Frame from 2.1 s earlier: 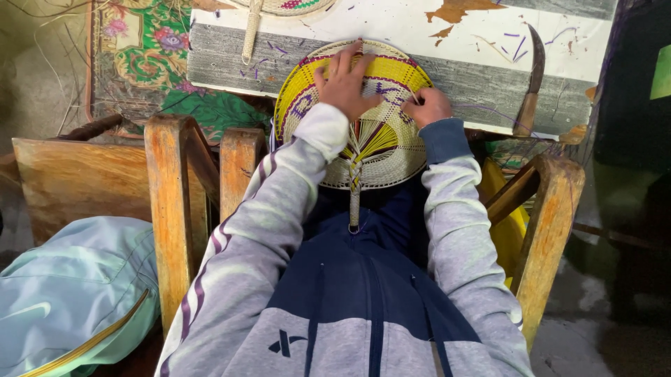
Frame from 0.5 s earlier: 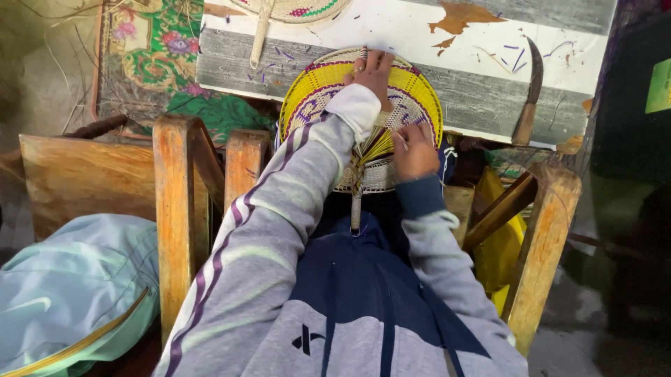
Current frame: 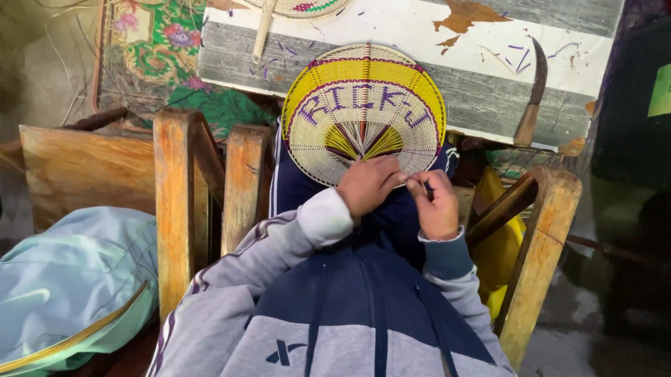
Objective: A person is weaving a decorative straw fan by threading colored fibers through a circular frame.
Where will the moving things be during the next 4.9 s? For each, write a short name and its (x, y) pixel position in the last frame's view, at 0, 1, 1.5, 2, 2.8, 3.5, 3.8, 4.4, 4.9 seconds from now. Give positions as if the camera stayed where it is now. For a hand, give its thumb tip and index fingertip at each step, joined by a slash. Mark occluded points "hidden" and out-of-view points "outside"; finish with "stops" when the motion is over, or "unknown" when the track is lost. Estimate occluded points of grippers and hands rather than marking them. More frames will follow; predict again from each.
thin purple fiber strand: (405, 182) (363, 180) (302, 203) (289, 200) (297, 199) (283, 205) (282, 206) (391, 163) (401, 109)
thin wooden weaving needle: (424, 186) (447, 214) (416, 223) (413, 223) (402, 224) hidden hidden hidden hidden
left hand: (406, 175)/(395, 176) (301, 157)/(297, 154) (376, 215)/(370, 209) (364, 215)/(358, 210) (377, 220)/(374, 218) (375, 249)/(374, 248) (379, 233)/(375, 224) (375, 167)/(375, 159) (380, 140)/(383, 128)
right hand: (408, 181)/(412, 179) (430, 205)/(432, 205) (396, 216)/(397, 214) (395, 216)/(395, 214) (383, 218)/(384, 217) (384, 239)/(380, 244) (380, 228)/(381, 224) (430, 177)/(429, 176) (410, 108)/(410, 101)

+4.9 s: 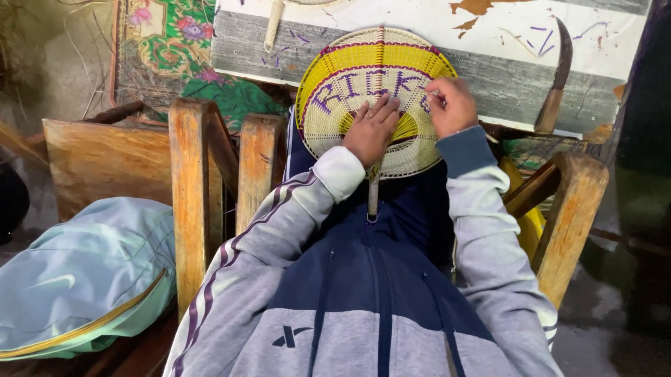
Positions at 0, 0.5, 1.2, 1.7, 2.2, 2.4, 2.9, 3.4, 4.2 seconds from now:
thin purple fiber strand: (417, 96) (415, 98) (415, 96) (413, 94) (411, 96) (412, 96) (415, 98) (412, 83) (418, 95)
thin wooden weaving needle: hidden (482, 110) (487, 106) (485, 93) (483, 98) (483, 106) hidden hidden hidden
left hand: (396, 128)/(398, 117) (396, 129)/(399, 118) (393, 129)/(401, 116) (394, 130)/(402, 117) (394, 130)/(402, 116) (394, 129)/(402, 115) (397, 131)/(400, 118) (404, 84)/(401, 83) (415, 88)/(397, 91)

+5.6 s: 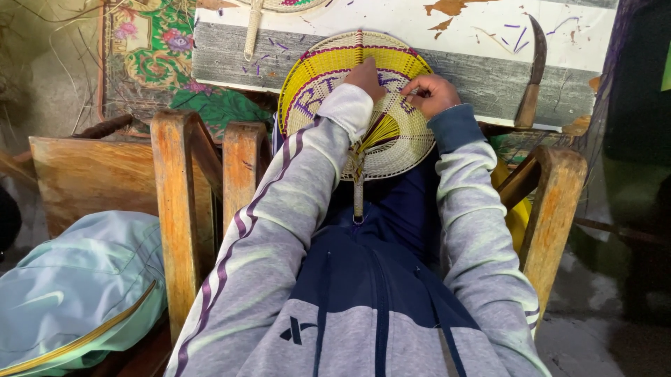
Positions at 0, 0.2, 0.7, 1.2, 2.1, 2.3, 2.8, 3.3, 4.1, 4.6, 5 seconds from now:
thin purple fiber strand: (392, 90) (392, 90) (393, 87) (392, 87) (404, 81) (402, 82) (394, 79) (398, 85) (394, 79) (397, 78) (402, 80)
left hand: (385, 91)/(372, 71) (387, 90)/(372, 70) (388, 87)/(372, 70) (385, 68)/(385, 64) (398, 79)/(396, 83) (397, 78)/(395, 84) (385, 82)/(395, 71) (387, 86)/(395, 70) (402, 81)/(401, 85) (406, 81)/(403, 82) (404, 80)/(397, 83)
right hand: (405, 96)/(403, 92) (405, 95)/(402, 91) (406, 92)/(406, 87) (393, 89)/(397, 91) (413, 80)/(425, 86) (405, 85)/(419, 91) (408, 86)/(418, 86) (415, 92)/(419, 91) (409, 90)/(414, 89) stops

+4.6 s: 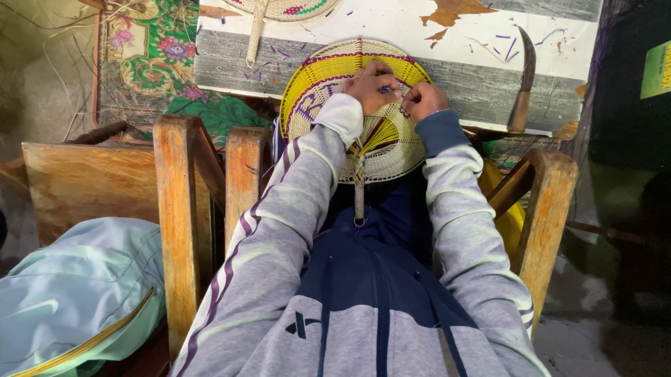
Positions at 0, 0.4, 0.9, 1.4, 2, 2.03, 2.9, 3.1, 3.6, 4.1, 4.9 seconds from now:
thin purple fiber strand: (392, 90) (397, 92) (398, 94) (398, 97) (399, 99) (399, 99) (403, 101) (404, 101) (403, 100) stops
left hand: (402, 94)/(398, 95) (400, 93)/(393, 95) (401, 92)/(395, 95) (390, 96)/(392, 66) (390, 96)/(389, 57) (389, 96)/(389, 57) (387, 98)/(397, 60) (396, 94)/(396, 61) (385, 98)/(399, 61) (389, 91)/(395, 53) (385, 90)/(392, 53)

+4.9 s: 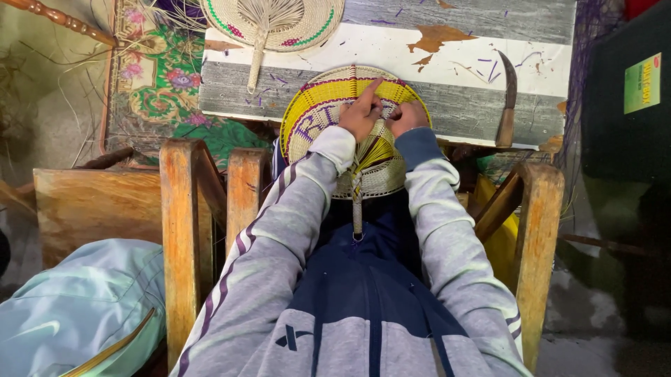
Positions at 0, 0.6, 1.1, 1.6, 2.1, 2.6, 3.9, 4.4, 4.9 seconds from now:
thin purple fiber strand: (390, 116) (410, 125) (394, 127) (416, 135) (419, 134) (393, 126) (418, 132) (407, 131) (392, 129)
thin wooden weaving needle: hidden (475, 151) (458, 133) (496, 145) (495, 138) (455, 136) (505, 144) (477, 146) (457, 136)
left hand: (376, 111)/(381, 76) (381, 136)/(388, 90) (382, 140)/(385, 106) stops
right hand: (387, 119)/(393, 118) (423, 126)/(432, 128) (395, 122)/(403, 128) (421, 135)/(429, 134) (425, 131)/(434, 137) (391, 117)/(398, 130) (420, 131)/(427, 137) (409, 126)/(416, 132) (394, 129)/(404, 130)

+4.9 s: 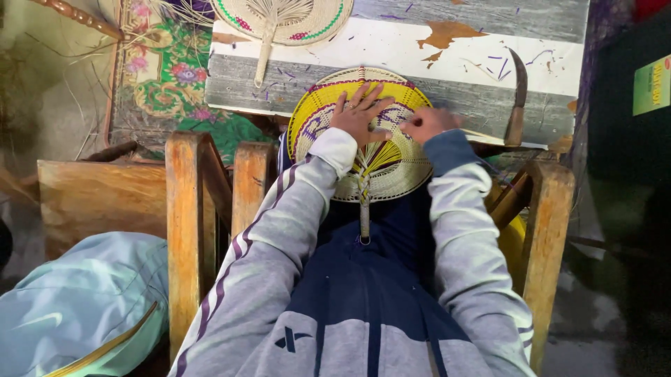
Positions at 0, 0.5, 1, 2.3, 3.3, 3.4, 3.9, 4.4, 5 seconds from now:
thin purple fiber strand: (401, 125) (403, 122) (404, 120) (400, 116) (391, 155) (392, 157) (356, 153) (315, 141) (365, 174)
thin wooden weaving needle: (467, 132) hidden hidden hidden (446, 179) (448, 188) hidden hidden hidden
left hand: (393, 134)/(393, 98) (391, 137)/(394, 99) (391, 137)/(394, 98) (382, 116)/(392, 78) (392, 110)/(390, 82) (391, 121)/(389, 115) (315, 133)/(322, 131) (333, 140)/(323, 140) (363, 170)/(358, 163)
right hand: (402, 125)/(412, 126) (402, 122)/(412, 128) (403, 121)/(415, 125) (404, 110)/(417, 118) (387, 162)/(392, 160) (392, 165)/(400, 163) (390, 178)/(397, 174) (396, 186)/(402, 183) (385, 183)/(392, 181)

